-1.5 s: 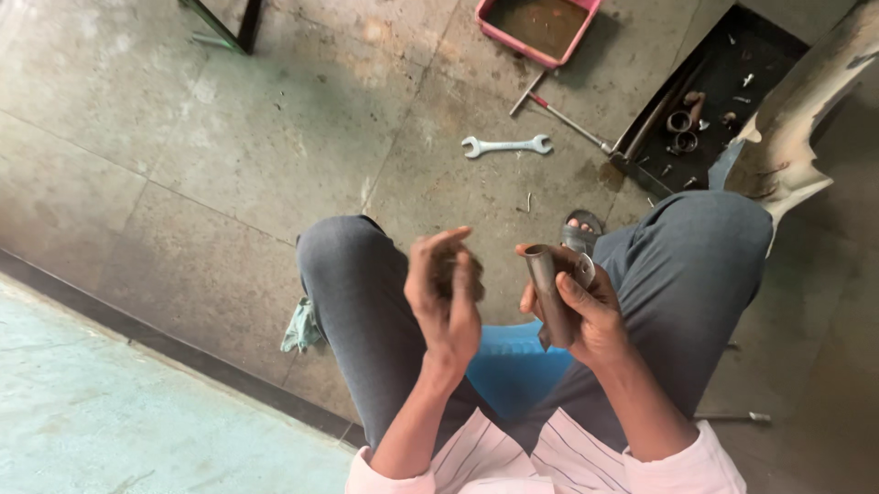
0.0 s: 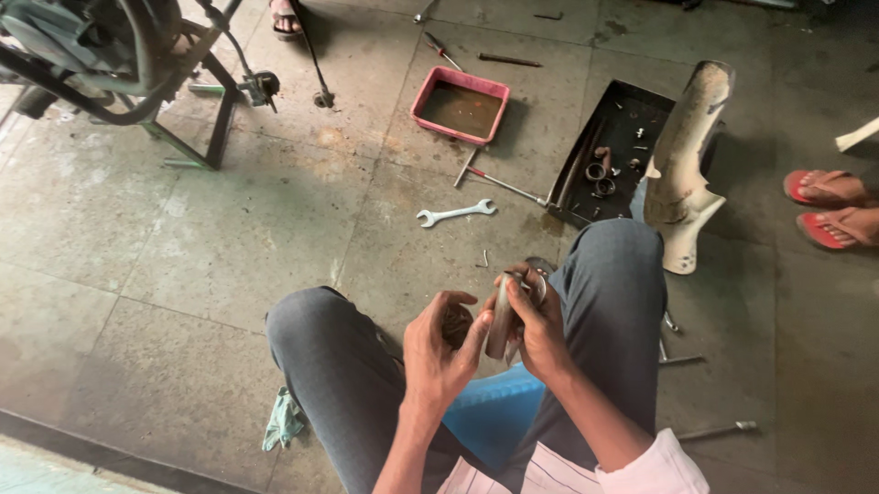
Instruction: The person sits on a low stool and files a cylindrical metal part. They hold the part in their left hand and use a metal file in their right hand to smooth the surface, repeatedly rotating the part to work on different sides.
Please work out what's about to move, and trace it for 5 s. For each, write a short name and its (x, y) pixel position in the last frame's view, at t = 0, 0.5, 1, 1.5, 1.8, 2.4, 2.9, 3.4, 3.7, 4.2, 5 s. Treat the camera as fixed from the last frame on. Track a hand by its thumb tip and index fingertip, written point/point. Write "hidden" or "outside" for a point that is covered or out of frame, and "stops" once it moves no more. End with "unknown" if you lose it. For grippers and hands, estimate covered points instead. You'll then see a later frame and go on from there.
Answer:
cylindrical metal tube: (503, 316) (512, 305) (489, 305) (487, 309) (489, 299) (477, 301) stops
long metal file: (523, 318) (536, 323) (533, 299) (543, 275) (544, 263) (522, 312) (525, 311) (511, 299) (524, 291) (524, 283) (527, 284)
crumpled dirty olive rag: (456, 325) (461, 330) (466, 336) (470, 338) (469, 337) (461, 344) (456, 343) (458, 337) (464, 335) (460, 337) (456, 342)
left hand: (488, 313)/(471, 299) (515, 319)/(507, 331) (494, 320)/(487, 318) (496, 320)/(480, 303) (496, 318)/(478, 298) (487, 323)/(471, 323) (485, 322)/(466, 303) (483, 315)/(464, 297) (491, 315)/(473, 296) (487, 318)/(470, 299) (486, 320)/(467, 301)
right hand: (514, 282)/(503, 285) (517, 287)/(506, 275) (521, 279)/(518, 272) (492, 279)/(490, 255) (495, 253)/(499, 236) (472, 314)/(463, 290) (476, 313)/(471, 285) (476, 303)/(471, 279) (495, 292)/(489, 264) (492, 291)/(488, 266) (501, 272)/(502, 257)

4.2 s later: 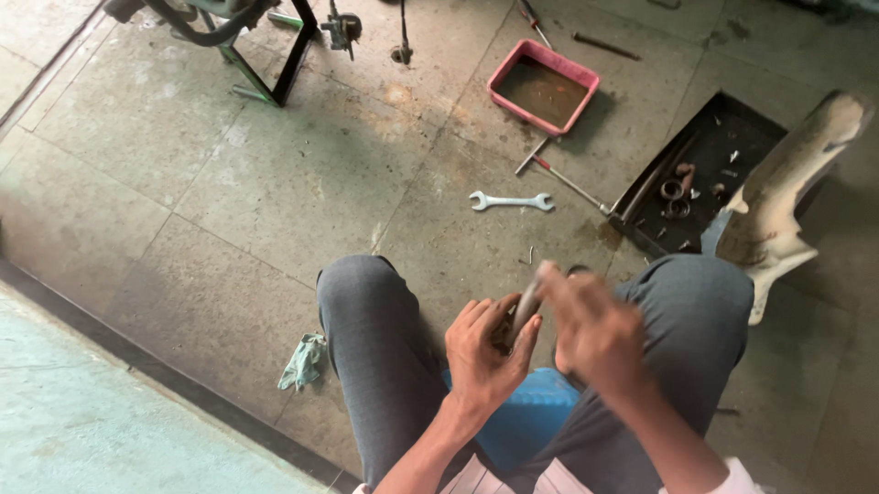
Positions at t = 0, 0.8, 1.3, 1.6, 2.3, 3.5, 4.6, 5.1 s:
long metal file: (584, 292) (588, 294) (582, 286) (583, 295) (584, 288) (568, 306) (587, 289) (574, 297)
crumpled dirty olive rag: (503, 335) (498, 339) (496, 340) (504, 343) (500, 343) (484, 328) (495, 348) (499, 350)
left hand: (535, 320)/(520, 298) (534, 323)/(517, 299) (531, 325)/(514, 301) (538, 329)/(522, 303) (535, 318)/(516, 289) (518, 303)/(525, 290) (535, 321)/(528, 299) (535, 324)/(527, 300)
right hand: (546, 294)/(548, 268) (562, 277)/(567, 261) (560, 281)/(563, 266) (559, 290)/(557, 262) (561, 267)/(570, 254) (538, 294)/(530, 270) (568, 274)/(571, 246) (564, 290)/(556, 262)

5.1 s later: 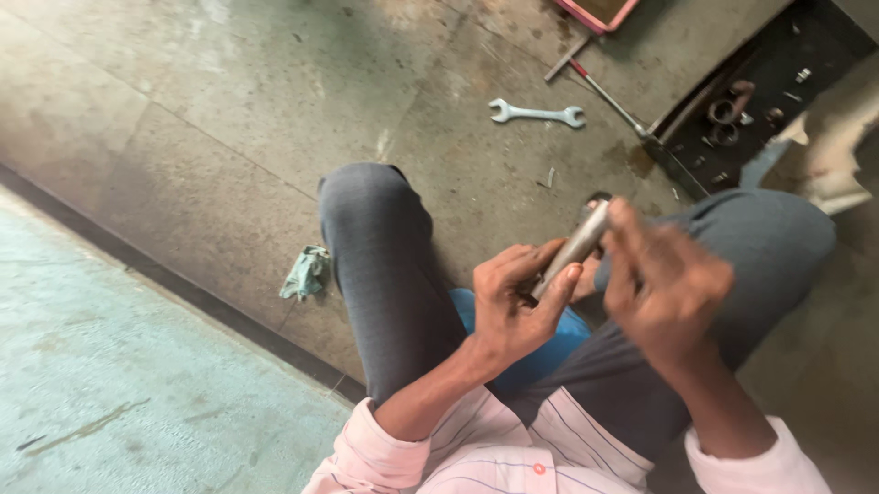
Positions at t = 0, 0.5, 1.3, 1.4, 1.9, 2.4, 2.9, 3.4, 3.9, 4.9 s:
cylindrical metal tube: (574, 250) (575, 249) (579, 257) (578, 251) (570, 255) (571, 260) (585, 274) (587, 275) (582, 279) (503, 240)
long metal file: (632, 243) (618, 260) (645, 266) (629, 279) (628, 274) (611, 252) (652, 248) (729, 265) (729, 252) (703, 332)
crumpled dirty olive rag: (530, 291) (526, 287) (527, 301) (524, 301) (517, 307) (540, 301) (547, 302) (552, 303) (546, 307) (539, 282)
left hand: (576, 268)/(569, 238) (571, 267)/(573, 242) (577, 279)/(571, 243) (576, 274)/(568, 242) (568, 280)/(564, 248) (589, 292)/(568, 237) (586, 316)/(580, 225) (612, 304)/(588, 221) (609, 310)/(583, 224) (483, 229)/(520, 232)
right hand: (619, 233)/(620, 201) (598, 250)/(599, 220) (623, 246)/(651, 242) (611, 259)/(637, 256) (613, 248)/(631, 240) (593, 258)/(613, 223) (684, 207)/(649, 216) (680, 246)/(735, 230) (647, 253)/(701, 224) (639, 283)/(651, 281)

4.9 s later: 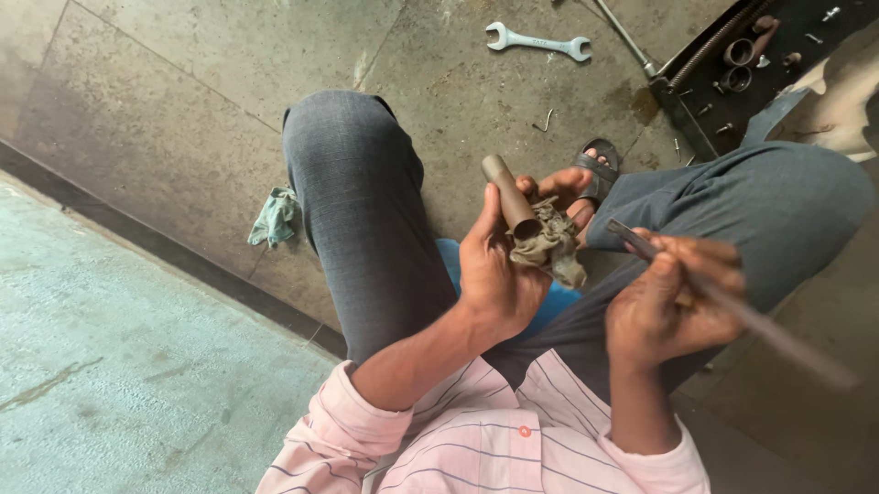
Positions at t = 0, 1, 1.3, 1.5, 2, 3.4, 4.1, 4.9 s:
cylindrical metal tube: (510, 195) (543, 167) (505, 156) (506, 158) (512, 162) (595, 208) (600, 211) (603, 217)
long metal file: (728, 302) (627, 264) (785, 286) (703, 382) (645, 345) (778, 213) (791, 185) (773, 203)
crumpled dirty olive rag: (548, 243) (546, 261) (536, 254) (540, 236) (535, 229) (547, 244) (554, 248) (551, 255)
left hand: (487, 182)/(530, 187) (515, 149)/(558, 175) (481, 148)/(524, 164) (477, 138)/(523, 148) (494, 145)/(536, 149) (608, 237)/(606, 182) (606, 236)/(615, 189) (605, 243)/(619, 216)
right hand: (662, 248)/(674, 245) (599, 255)/(617, 246) (750, 243)/(764, 266) (629, 287)/(652, 314) (569, 328)/(592, 326) (739, 215)/(807, 197) (674, 185)/(759, 171) (652, 203)/(740, 172)

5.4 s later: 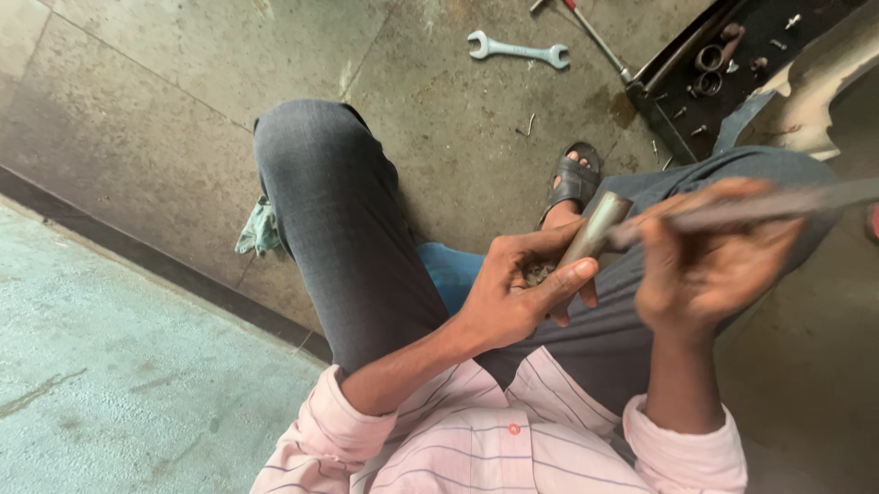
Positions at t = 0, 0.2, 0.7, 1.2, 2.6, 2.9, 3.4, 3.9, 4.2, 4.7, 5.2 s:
cylindrical metal tube: (589, 239) (591, 241) (595, 244) (587, 252) (597, 251) (588, 247) (580, 241) (575, 235) (581, 225) (578, 225) (568, 217)
long metal file: (746, 213) (740, 212) (745, 211) (771, 190) (675, 196) (655, 248) (599, 257) (635, 271) (596, 274) (594, 272) (588, 248)
crumpled dirty olive rag: (538, 273) (540, 276) (542, 277) (543, 283) (563, 273) (553, 279) (551, 274) (548, 275) hidden hidden hidden
left hand: (588, 267)/(604, 227) (590, 269)/(605, 229) (595, 274)/(610, 230) (598, 283)/(580, 189) (613, 284)/(601, 193) (589, 277)/(595, 189) (583, 278)/(575, 241) (577, 258)/(573, 178) (572, 266)/(576, 176) (579, 257)/(568, 183) (574, 243)/(557, 173)
right hand: (651, 219)/(719, 196) (646, 220)/(721, 195) (652, 222)/(742, 188) (675, 229)/(711, 196) (656, 221)/(667, 203) (647, 257)/(650, 227) (595, 264)/(607, 233) (622, 291)/(651, 235) (575, 277)/(605, 236) (572, 254)/(594, 222) (572, 245)/(594, 223)

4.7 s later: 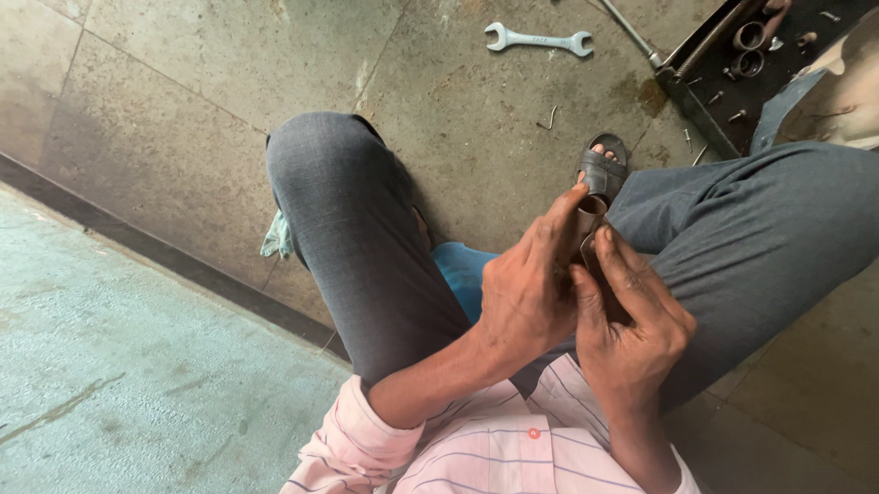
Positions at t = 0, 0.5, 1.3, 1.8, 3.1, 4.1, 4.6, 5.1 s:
cylindrical metal tube: (584, 229) (573, 221) (577, 212) (574, 225) (571, 231) (563, 235) (555, 225) (545, 238)
long metal file: (603, 280) (595, 255) (590, 257) (587, 263) (594, 263) (684, 255) (581, 296) (600, 297)
crumpled dirty olive rag: hidden hidden hidden hidden hidden (539, 256) (530, 251) (522, 251)
left hand: (589, 262)/(569, 186) (582, 247)/(558, 175) (577, 237)/(563, 167) (578, 238)/(559, 172) (579, 251)/(564, 187) (587, 250)/(563, 175) (584, 249)/(549, 159) (557, 247)/(552, 193)
right hand: (578, 261)/(601, 226) (578, 252)/(601, 227) (580, 248)/(599, 220) (579, 247)/(597, 217) (586, 252)/(599, 225) (704, 254)/(691, 250) (563, 350)/(577, 344) (606, 315)/(610, 294)

